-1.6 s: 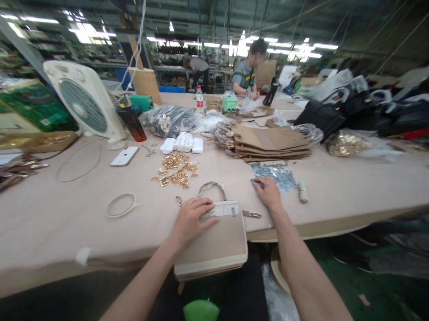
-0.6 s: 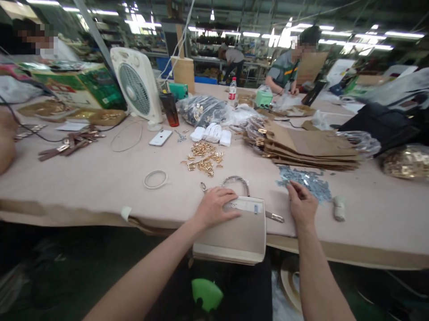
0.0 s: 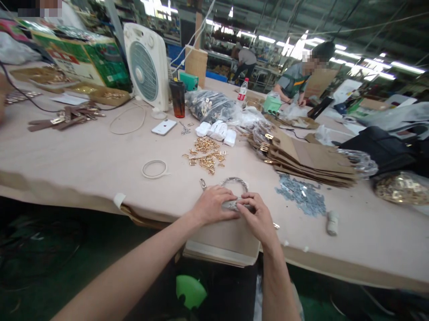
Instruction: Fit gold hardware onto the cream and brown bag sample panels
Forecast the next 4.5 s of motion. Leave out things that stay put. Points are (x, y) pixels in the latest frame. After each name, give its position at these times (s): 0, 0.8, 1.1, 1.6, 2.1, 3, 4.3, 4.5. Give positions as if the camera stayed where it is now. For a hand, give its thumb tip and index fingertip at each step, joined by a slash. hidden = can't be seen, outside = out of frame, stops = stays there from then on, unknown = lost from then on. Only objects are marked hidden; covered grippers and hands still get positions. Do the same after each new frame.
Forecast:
left hand: (239, 215)/(237, 200) (236, 211)/(238, 201) (236, 212)/(238, 201) (231, 204)/(239, 200) (229, 204)/(238, 200) (231, 202)/(236, 197) (229, 213)/(232, 195) (222, 211)/(221, 195)
right hand: (238, 204)/(237, 205) (235, 205)/(235, 205) (235, 206)/(235, 205) (236, 206)/(235, 206) (239, 206)/(236, 204) (321, 213)/(317, 208) (324, 217)/(323, 216) (323, 217)/(324, 213)

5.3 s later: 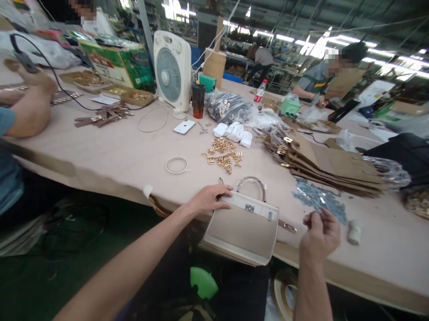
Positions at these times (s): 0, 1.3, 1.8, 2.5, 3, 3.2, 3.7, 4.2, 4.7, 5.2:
cream bag panel with handle: (243, 226) (241, 227) (241, 226) (237, 225) (243, 228) (244, 224) (240, 222) (238, 220) stops
small silver metal backing plate: (316, 213) (229, 197) (225, 198) (229, 193) stops
left hand: (231, 209)/(233, 197) (233, 211)/(234, 193) (233, 209)/(234, 194) (232, 209)/(235, 192) (232, 209)/(235, 192) (232, 209)/(234, 192) (236, 202)/(241, 197) (270, 218)/(274, 207) stops
right hand: (316, 214)/(321, 209) (235, 200)/(233, 197) (232, 199)/(229, 196) (269, 203)/(273, 197) (271, 220)/(275, 209) (268, 217)/(271, 207) (268, 209)/(268, 201) (272, 211)/(271, 200) (352, 220)/(371, 225) (371, 226)/(360, 221)

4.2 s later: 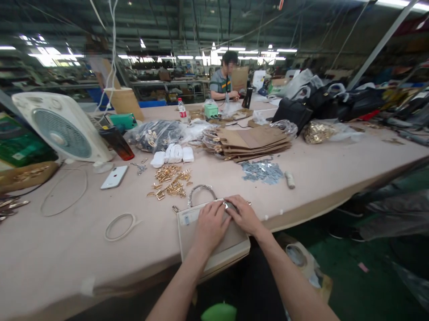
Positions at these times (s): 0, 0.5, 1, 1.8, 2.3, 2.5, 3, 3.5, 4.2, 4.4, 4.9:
tape-wrapped cylindrical pressing tool: (290, 180) (289, 178) (288, 178) (240, 200) (238, 206) (236, 205) (237, 205) (230, 195) (226, 190) (225, 190) (233, 190)
left hand: (229, 217)/(228, 205) (226, 217)/(228, 208) (227, 217)/(227, 208) (226, 216)/(226, 206) (225, 216)/(225, 208) (226, 215)/(225, 208) (226, 215)/(224, 209) (227, 214)/(219, 199) stops
right hand: (228, 209)/(223, 200) (279, 177)/(290, 172) (289, 174)/(284, 174) (241, 189)/(241, 187) (240, 193)/(235, 202) (236, 194)/(233, 202) (233, 193)/(231, 202) (221, 183)/(221, 192) (216, 173)/(218, 181) (215, 175)/(218, 183) (226, 178)/(226, 190)

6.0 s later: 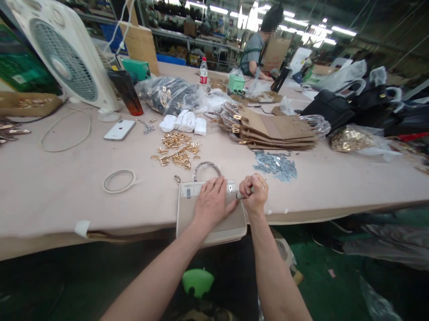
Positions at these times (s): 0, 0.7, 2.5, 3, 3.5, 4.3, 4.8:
tape-wrapped cylindrical pressing tool: (248, 192) (247, 195) hidden (224, 179) (211, 176) (209, 182) (211, 181)
left hand: (234, 200)/(228, 181) (211, 195)/(213, 189) (207, 194)/(212, 189) (207, 195)/(209, 181) (208, 194)/(210, 182) (214, 201)/(211, 186) (213, 201)/(210, 187)

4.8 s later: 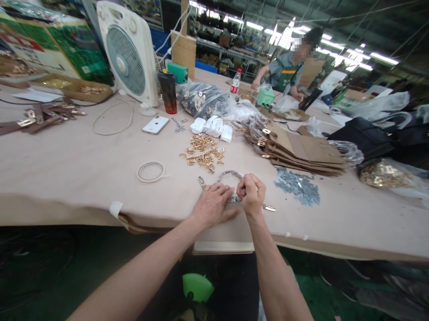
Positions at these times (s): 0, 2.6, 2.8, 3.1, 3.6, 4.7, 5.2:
tape-wrapped cylindrical pressing tool: (245, 191) (233, 187) (245, 189) (236, 189) (236, 190) (257, 219) (258, 220)
left hand: (238, 210)/(236, 195) (236, 208)/(232, 195) (240, 208)/(233, 195) (238, 208)/(233, 194) (237, 206)/(233, 195) (228, 211)/(227, 186) (213, 206)/(215, 196)
right hand: (249, 175)/(244, 189) (232, 172)/(230, 185) (249, 171)/(243, 184) (237, 171)/(234, 185) (237, 174)/(236, 189) (269, 208)/(260, 216) (262, 209)/(253, 216)

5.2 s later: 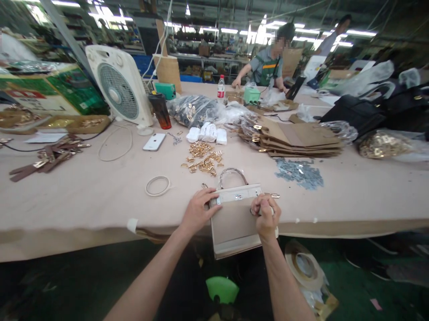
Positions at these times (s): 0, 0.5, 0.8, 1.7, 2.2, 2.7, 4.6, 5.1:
tape-wrapped cylindrical pressing tool: (263, 210) (245, 207) (227, 205) (221, 205) (225, 193) (217, 188) (326, 204) hidden
left hand: (220, 206)/(220, 197) (215, 204)/(220, 198) (214, 204)/(221, 197) (215, 202)/(221, 201) (223, 209)/(220, 193) (225, 209)/(221, 194) (227, 208)/(220, 188) (229, 211)/(222, 189)
right hand: (263, 200)/(257, 207) (255, 192)/(250, 205) (234, 190)/(230, 203) (217, 195)/(214, 205) (231, 175)/(226, 185) (217, 166)/(215, 177) (355, 188)/(343, 197) unknown

